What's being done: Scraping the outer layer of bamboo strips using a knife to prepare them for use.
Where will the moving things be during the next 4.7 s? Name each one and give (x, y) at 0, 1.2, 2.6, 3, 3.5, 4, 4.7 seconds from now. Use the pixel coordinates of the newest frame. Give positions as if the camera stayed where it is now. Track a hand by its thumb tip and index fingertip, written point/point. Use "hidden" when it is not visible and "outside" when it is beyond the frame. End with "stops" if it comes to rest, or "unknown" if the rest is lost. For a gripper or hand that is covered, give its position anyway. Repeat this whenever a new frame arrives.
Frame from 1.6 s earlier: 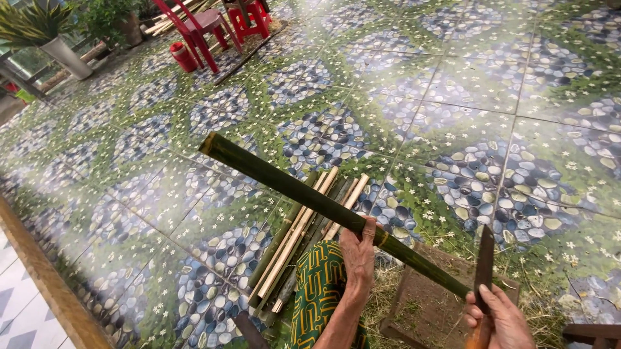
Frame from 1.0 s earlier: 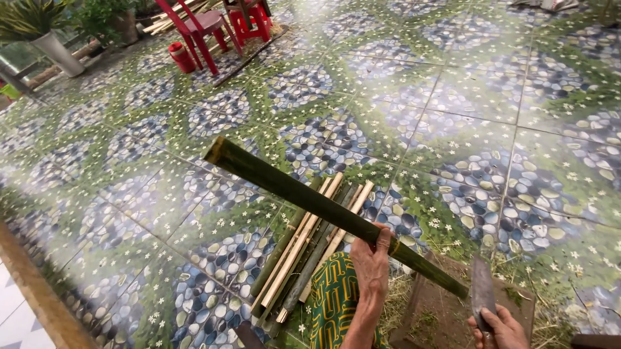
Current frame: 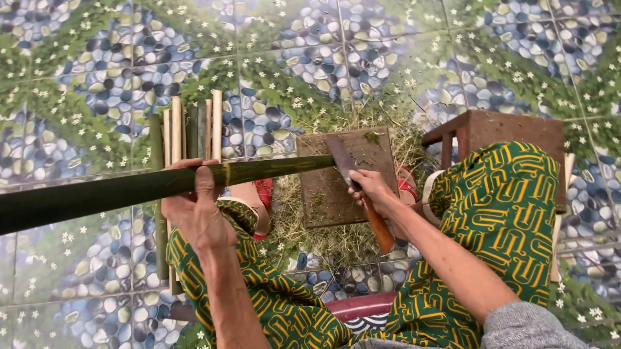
long green bamboo strip: (189, 180) (194, 184) (231, 175) stops
knife with orange wooden handle: (353, 182) (344, 188) (330, 174) (324, 174) (340, 172) (325, 174) (335, 169)
left hand: (201, 162)/(194, 163) (204, 162)/(197, 166) (240, 173)/(217, 162) (249, 169)/(228, 157) (250, 170)/(231, 161) stops
right hand: (352, 172)/(351, 178) (339, 176)/(339, 184) (336, 177)/(328, 156) (345, 189)/(334, 183) (352, 187)/(342, 181) (347, 183)/(336, 177) (350, 190)/(341, 178)

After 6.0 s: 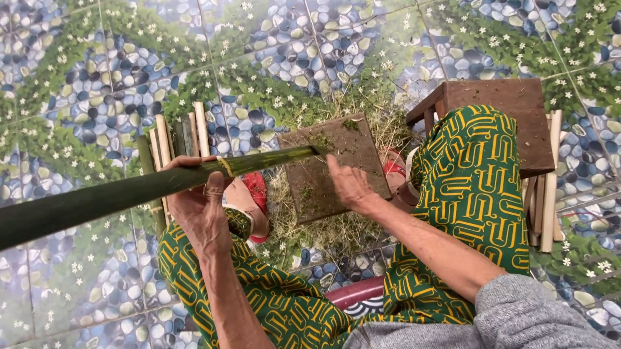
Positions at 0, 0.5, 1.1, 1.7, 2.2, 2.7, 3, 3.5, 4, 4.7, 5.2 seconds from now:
knife with orange wooden handle: (324, 158) (315, 159) (314, 158) (317, 154) (324, 157) (315, 157) (305, 158) (326, 160) (317, 154) (331, 155) (320, 152)
left hand: (215, 168)/(198, 163) (215, 169)/(198, 164) (208, 171)/(191, 165) (211, 167)/(194, 164) (208, 168)/(190, 167) (204, 167)/(187, 167) (206, 167)/(188, 165) (212, 166)/(194, 163) (215, 162)/(196, 159) (208, 163)/(190, 161) (198, 162)/(179, 162)
right hand: (329, 166)/(320, 151) (328, 166)/(321, 149) (328, 171)/(324, 158) (327, 161)/(319, 144) (328, 164)/(321, 149) (324, 163)/(310, 144) (320, 168)/(306, 148) (322, 157)/(325, 171) (322, 167)/(322, 163) (335, 174)/(329, 154) (331, 159)/(319, 141)

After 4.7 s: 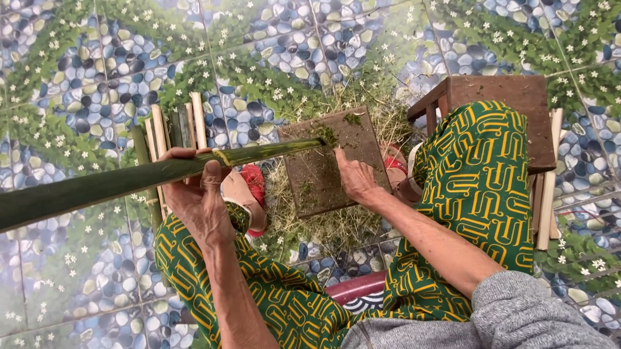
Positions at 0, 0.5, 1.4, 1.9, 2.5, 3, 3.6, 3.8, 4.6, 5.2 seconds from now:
long green bamboo strip: (189, 167) (180, 165) (167, 158) (182, 170) (185, 169) (185, 174) stops
knife with orange wooden handle: (333, 150) (321, 147) (332, 153) (318, 153) (306, 154) (320, 156) (322, 155) (328, 154) (323, 152) (331, 153)
left hand: (210, 155)/(192, 153) (200, 154)/(181, 154) (178, 148)/(163, 144) (200, 154)/(184, 154) (204, 153)/(189, 153) stops
right hand: (337, 170)/(331, 149) (333, 154)/(321, 136) (338, 154)/(338, 164) (329, 158)/(325, 150) (319, 166)/(308, 147) (329, 157)/(328, 170) (332, 169)/(327, 158) (332, 171)/(327, 149) (330, 166)/(326, 146) (328, 150)/(332, 160)

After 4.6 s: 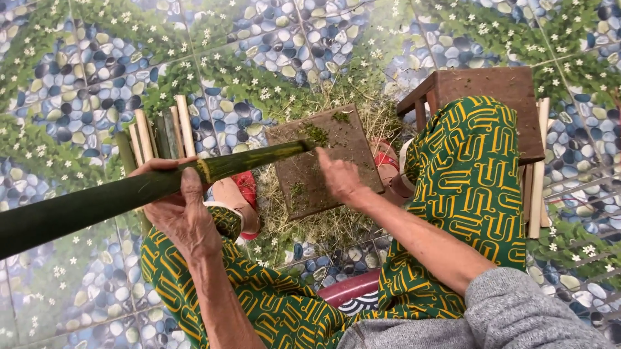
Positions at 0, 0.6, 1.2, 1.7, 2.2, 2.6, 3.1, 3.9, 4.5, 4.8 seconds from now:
long green bamboo strip: (171, 181) (173, 183) (171, 184) (187, 180) (186, 176) (176, 182) (180, 186) (174, 199) (171, 200) (190, 189)
knife with orange wooden handle: (314, 153) (323, 155) (325, 151) (340, 140) (338, 143) (327, 152) (330, 144) (328, 128) (338, 112) (366, 86)
left hand: (186, 164)/(174, 165) (187, 163)/(175, 164) (186, 166)/(170, 168) (203, 165)/(188, 165) (197, 162)/(185, 162) (192, 164)/(179, 165) (208, 163)/(204, 162) (190, 183)/(187, 180) (185, 186)/(188, 180) (176, 187)/(181, 181)
right hand: (322, 168)/(317, 148) (319, 152)/(324, 162) (327, 149)/(331, 164) (344, 157)/(344, 134) (339, 160)/(341, 141) (333, 168)/(330, 158) (340, 161)/(333, 146) (334, 139)/(338, 139) (345, 126)/(348, 130) (354, 103)/(357, 111)

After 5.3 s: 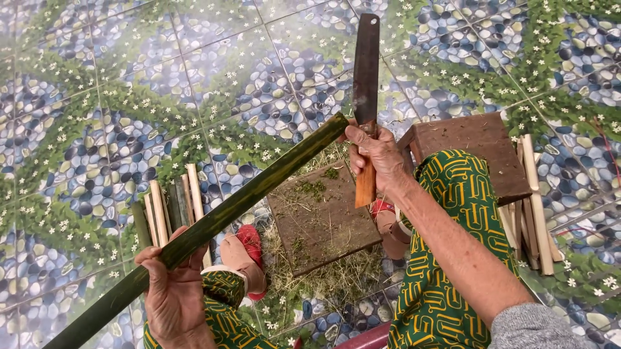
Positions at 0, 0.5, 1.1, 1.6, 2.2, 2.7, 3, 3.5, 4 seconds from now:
long green bamboo strip: (184, 244) (189, 245) (180, 250) (179, 253) (151, 261) (158, 257) (151, 249) (155, 258) (158, 254)
knife with orange wooden handle: (366, 111) (376, 108) (378, 116) (365, 123) (359, 120) (360, 124) (359, 125) (347, 128) (324, 142)
left hand: (150, 264)/(152, 255) (154, 269)/(157, 259) (152, 266)/(156, 256) (163, 262)/(165, 255) (161, 250)/(162, 245) (183, 248)/(173, 232) (182, 238)/(171, 216) (185, 233)/(188, 221) (177, 234)/(181, 222)
right hand: (354, 133)/(349, 127) (358, 131)/(356, 124) (359, 128)/(357, 131) (351, 140)/(347, 131) (347, 134)/(343, 126) (349, 132)/(345, 126) (347, 134)/(343, 129) (335, 141)/(334, 137) (324, 157)/(330, 142)

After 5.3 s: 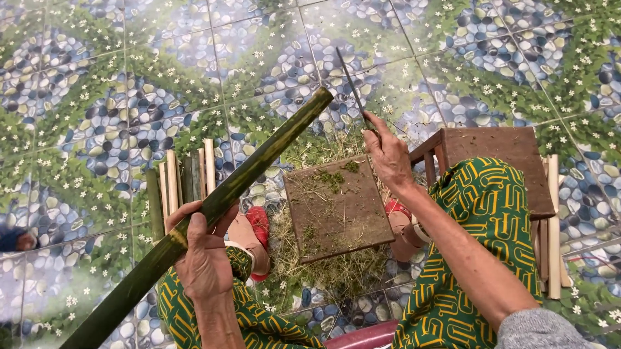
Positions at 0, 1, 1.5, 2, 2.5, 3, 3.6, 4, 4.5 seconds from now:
long green bamboo strip: (189, 229) (193, 228) (192, 225) (200, 223) (199, 225) (180, 229) (150, 209) (149, 201) (183, 175)
knife with orange wooden handle: (367, 121) (322, 154) (349, 127) (387, 112) (393, 114) (391, 108) (373, 130) (350, 152) (320, 166)
left hand: (199, 219)/(194, 208) (206, 218)/(204, 204) (197, 221)/(197, 206) (201, 220)/(205, 205) (203, 220)/(206, 205) (218, 204)/(218, 191) (202, 197)/(196, 190) (200, 194)/(193, 186) (237, 189)/(233, 179)
right hand: (365, 132)/(363, 111) (331, 154)/(324, 135) (351, 135)/(349, 116) (377, 120)/(366, 111) (379, 122)/(373, 118) (376, 112)/(379, 113) (361, 141)/(358, 133) (347, 166)/(344, 157) (309, 186)/(309, 178)

